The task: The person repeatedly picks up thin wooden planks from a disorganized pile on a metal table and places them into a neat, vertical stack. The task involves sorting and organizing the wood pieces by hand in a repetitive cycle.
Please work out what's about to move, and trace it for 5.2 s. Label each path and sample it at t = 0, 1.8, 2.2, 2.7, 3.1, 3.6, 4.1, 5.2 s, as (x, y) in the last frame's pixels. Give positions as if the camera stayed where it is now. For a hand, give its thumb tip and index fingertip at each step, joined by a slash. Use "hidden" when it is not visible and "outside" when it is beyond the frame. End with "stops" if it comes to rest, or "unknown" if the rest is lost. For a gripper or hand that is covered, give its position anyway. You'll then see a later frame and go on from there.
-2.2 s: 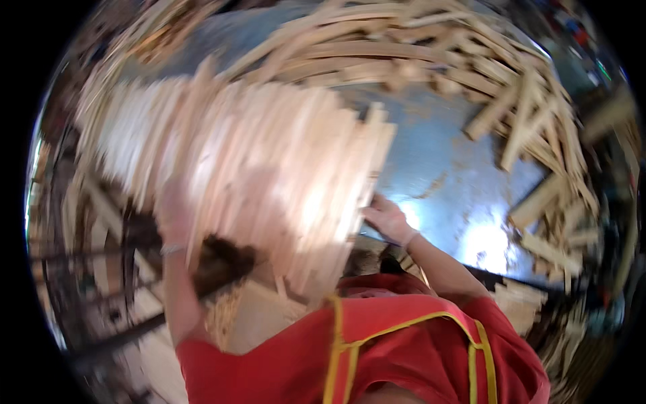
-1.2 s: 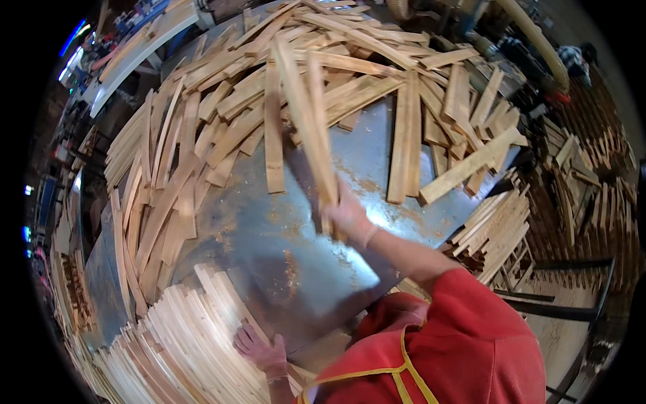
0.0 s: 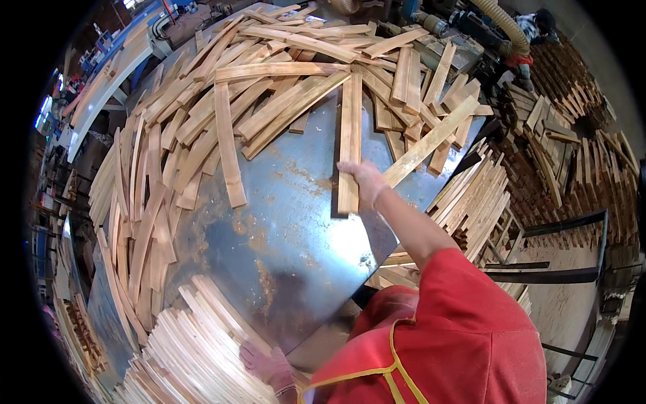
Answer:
yellowish wooden plank: (296, 114) (294, 128) (319, 184) (251, 333) (264, 323) hidden hidden hidden
wide tan wooden plank: (228, 143) (228, 143) (228, 143) (228, 143) (228, 143) (224, 150) (259, 241) (259, 241)
light brown wooden plank: (278, 70) (278, 70) (278, 70) (278, 70) (278, 70) (278, 70) (273, 104) (308, 206)
long tan wooden plank: hidden hidden hidden hidden (301, 41) (301, 41) (301, 41) (274, 194)
left hand: (277, 348)/(243, 341) (268, 324)/(244, 311) (271, 321)/(248, 310) (253, 343)/(229, 329) outside (265, 317)/(230, 314) (260, 323)/(232, 322) (252, 326)/(237, 323)
right hand: (342, 167)/(348, 165) (278, 140)/(283, 137) (303, 183)/(308, 183) (233, 333)/(225, 305) (267, 301)/(266, 286) (228, 180)/(228, 172) (292, 106)/(282, 99) (321, 43)/(330, 24)

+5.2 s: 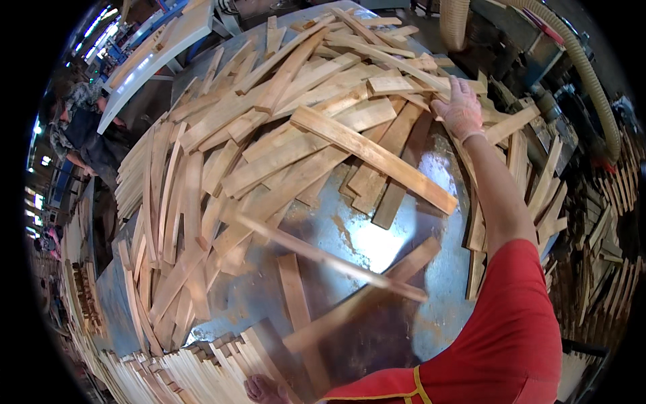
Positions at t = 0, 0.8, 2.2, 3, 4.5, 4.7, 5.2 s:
light brown wooden plank: (365, 296) (365, 296) (361, 355) (323, 321) hidden hidden hidden
pair of long wooden planks: (394, 59) (351, 158) outside (297, 390) hidden hidden hidden
bundle of pale wooden planks: hidden hidden hidden hidden (322, 379) (323, 371) (309, 380)
left hand: (277, 385)/(262, 377) (283, 383)/(256, 374) outside/(317, 397) (321, 399)/(297, 391) outside outside outside
right hand: (437, 103)/(452, 79) (413, 199)/(413, 161) (357, 377)/(354, 354) (308, 339)/(303, 305) (303, 386)/(306, 354) (308, 380)/(311, 346) (322, 383)/(322, 349)

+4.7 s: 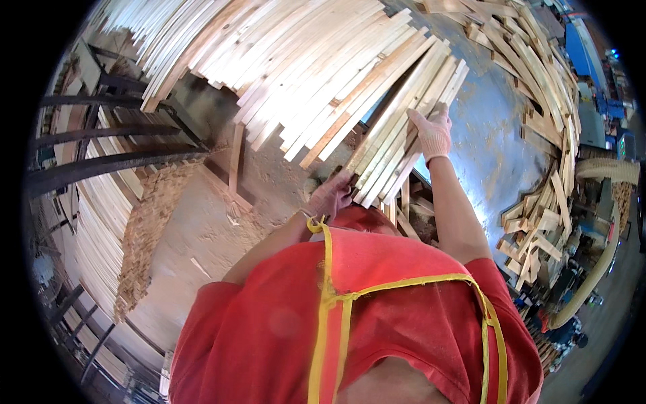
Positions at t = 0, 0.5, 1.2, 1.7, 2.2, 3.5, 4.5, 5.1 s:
bundle of pale wooden planks: (406, 126) (404, 113) (383, 116) (383, 116) (379, 114) (386, 113) (402, 96) (396, 91)
light wooden plank: hidden (559, 183) (559, 183) (501, 149) (396, 141) (403, 127) hidden hidden
left hand: (349, 175)/(352, 175) (354, 113)/(370, 123) (281, 79)/(273, 47) (297, 178)/(286, 171) (314, 129)/(324, 133) (186, 34)/(180, 9) (364, 145)/(365, 128) (398, 118)/(386, 111)
right hand: (411, 111)/(444, 105) (410, 127)/(440, 116) (485, 127)/(491, 108) (496, 104)/(504, 93) (405, 114)/(417, 109) (404, 124)/(413, 113) (448, 81)/(459, 70) (449, 64)/(440, 44)

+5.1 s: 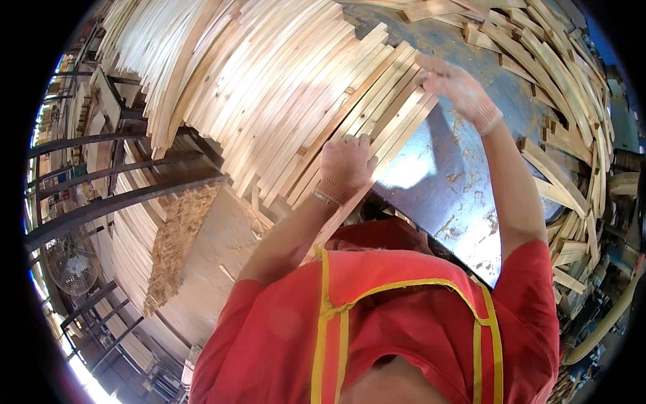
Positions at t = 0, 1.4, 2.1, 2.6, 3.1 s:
bundle of pale wooden planks: (373, 126) (363, 134) (371, 117) (358, 139) (372, 136)
smooth tan wooden plank: (557, 175) (557, 175) (491, 115) (417, 167) (414, 167)
left hand: (375, 157)/(362, 150) (192, 105)/(188, 102) (360, 177)/(371, 156) (315, 176)/(298, 152) (286, 206)/(294, 204)
right hand: (427, 87)/(421, 60) (367, 167)/(381, 149) (491, 144)/(509, 121) (427, 159)/(427, 158) (425, 140)/(444, 136)

